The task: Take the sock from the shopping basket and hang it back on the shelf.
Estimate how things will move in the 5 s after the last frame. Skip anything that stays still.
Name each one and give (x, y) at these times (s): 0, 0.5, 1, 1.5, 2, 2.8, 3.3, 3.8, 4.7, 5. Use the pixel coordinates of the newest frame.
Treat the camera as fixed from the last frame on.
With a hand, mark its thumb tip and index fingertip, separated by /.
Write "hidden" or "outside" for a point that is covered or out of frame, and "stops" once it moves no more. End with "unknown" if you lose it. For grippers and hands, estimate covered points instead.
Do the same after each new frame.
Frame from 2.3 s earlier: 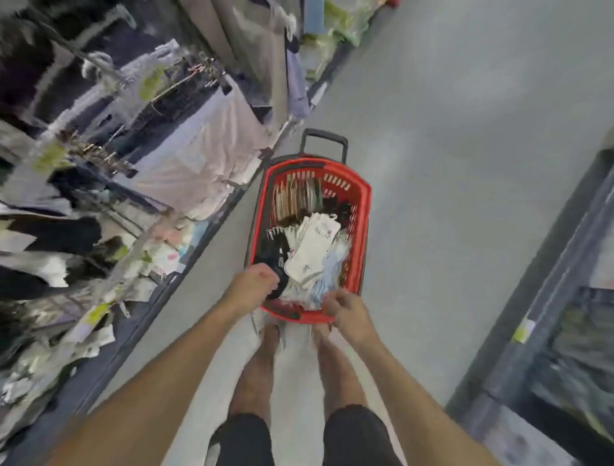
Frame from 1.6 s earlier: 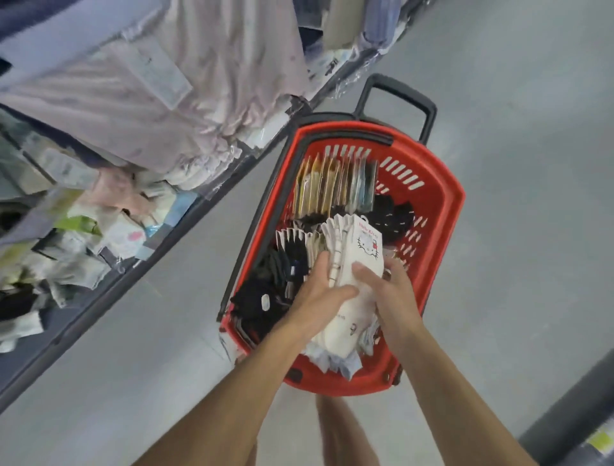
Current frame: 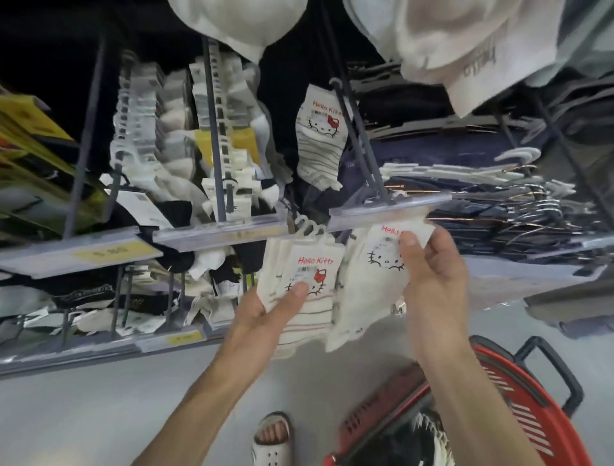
plain white Hello Kitty socks: (376, 279) (345, 216) (314, 153) (314, 153) (314, 153) (314, 153) (314, 153) (314, 153) hidden hidden
striped Hello Kitty socks: (307, 293) (274, 302) (282, 298) (312, 323) (348, 276) (328, 181) (316, 183) (316, 183) hidden hidden
dotted white Hello Kitty socks: (269, 279) (246, 287) (262, 274) (286, 269) (292, 278) (281, 286) (315, 280) (358, 207) hidden hidden
left hand: (306, 286)/(310, 264) (279, 304)/(289, 285) (297, 295)/(306, 279) (289, 274)/(321, 277) (289, 274)/(309, 266) (277, 285)/(295, 273) (301, 288)/(312, 284) (304, 310)/(320, 315) (383, 431)/(384, 447) outside

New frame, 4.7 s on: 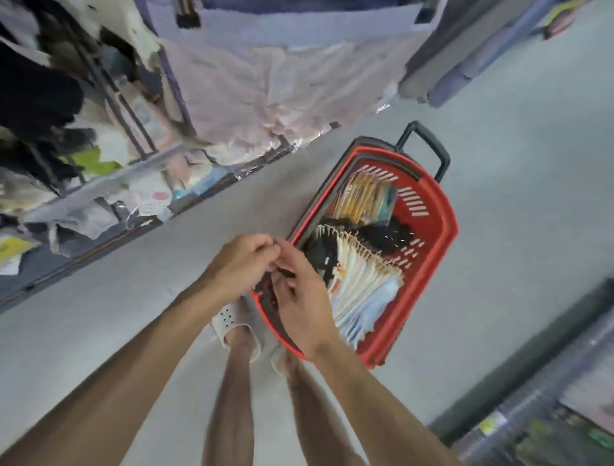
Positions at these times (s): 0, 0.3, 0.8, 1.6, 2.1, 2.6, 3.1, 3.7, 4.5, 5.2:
pale grey ankle socks: hidden hidden hidden hidden hidden hidden (344, 271) (554, 216) hidden hidden
left hand: (276, 248)/(280, 260) (322, 282)/(319, 269) (334, 285)/(318, 263) (331, 319)/(343, 281) (339, 297)/(325, 270) (332, 319)/(321, 274) (351, 268)/(325, 228) unknown
right hand: (281, 277)/(271, 242) (342, 305)/(340, 286) (338, 269)/(352, 251) (333, 257)/(351, 241) (329, 279)/(336, 253) (324, 290)/(367, 252) (361, 281)/(384, 230) unknown

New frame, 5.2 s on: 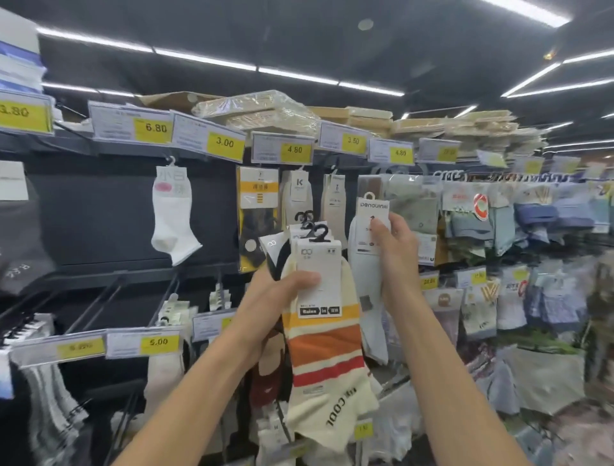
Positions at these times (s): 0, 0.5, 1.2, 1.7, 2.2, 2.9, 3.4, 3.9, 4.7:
pale grey ankle socks: (368, 274) (365, 225) (349, 236) stops
cream socks with orange stripes: (324, 341) (344, 309) (369, 353) (402, 456) (380, 432) (356, 399) (344, 316) (336, 315) (342, 317)
black socks with grey stripes: hidden hidden hidden hidden hidden (329, 388) (326, 379) (335, 383) (351, 383)
left hand: (318, 277)/(321, 260) (339, 261)/(337, 251) (361, 312)/(358, 294) (381, 404)/(383, 396) (361, 391)/(350, 379) (337, 357)/(323, 352) (328, 356)/(324, 347) (337, 357)/(335, 351) (343, 349)/(342, 340)
right hand: (373, 220)/(370, 210) (376, 189)/(379, 179) (390, 232)/(385, 220) (391, 399)/(393, 386) (378, 387)/(382, 376) (360, 359)/(364, 347) (349, 299)/(351, 297) (356, 325)/(353, 329) (354, 363)/(358, 342)

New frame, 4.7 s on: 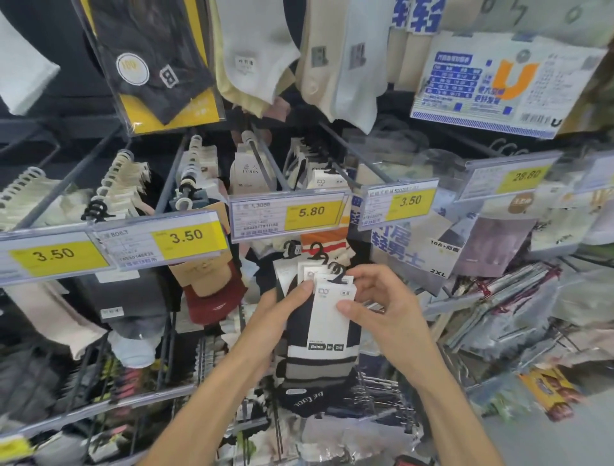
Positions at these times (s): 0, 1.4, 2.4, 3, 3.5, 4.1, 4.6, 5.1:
black socks with grey stripes: (321, 341) (330, 243) hidden hidden hidden hidden hidden hidden
black socks with blue stripes: hidden (286, 335) (326, 318) (358, 261) (345, 258) (315, 269) (315, 269) hidden
green striped socks: hidden hidden (281, 296) (268, 296) (296, 304) (370, 288) (347, 260) (348, 271)
left hand: (317, 284)/(320, 268) (282, 285)/(286, 275) (293, 286)/(302, 274) (264, 274)/(265, 264) (295, 287)/(302, 279) (313, 313)/(322, 313) (300, 335)/(306, 328) (383, 450)/(390, 460)
right hand: (335, 303)/(346, 275) (350, 220)/(350, 205) (340, 273)/(342, 255) (364, 212)/(371, 193) (348, 214)/(348, 192) (384, 232)/(384, 216) (358, 223)/(357, 211) outside/(382, 443)

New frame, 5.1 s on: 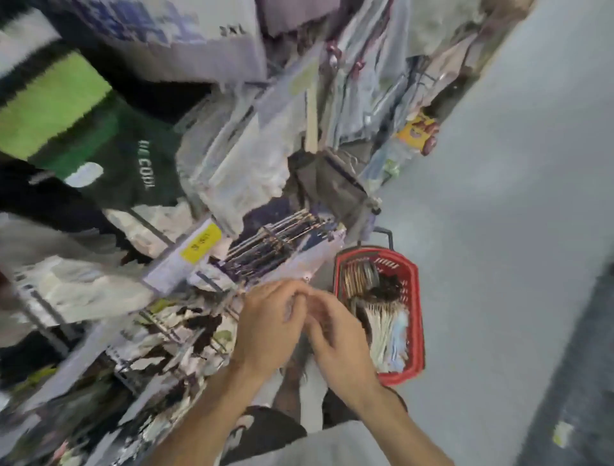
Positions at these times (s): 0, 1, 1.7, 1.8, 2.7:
light blue socks: (397, 341) (403, 327) (395, 299) (396, 288) hidden
bundle of pastel socks: (381, 334) (384, 330) (386, 295) (386, 285) hidden
left hand: (299, 296)/(312, 296) (385, 336)/(365, 326) (397, 312)/(386, 303) (393, 299)/(387, 294) (464, 378)/(259, 222)
right hand: (310, 317)/(298, 288) (387, 335)/(405, 327) (380, 322)/(397, 294) (380, 313)/(393, 282) unknown

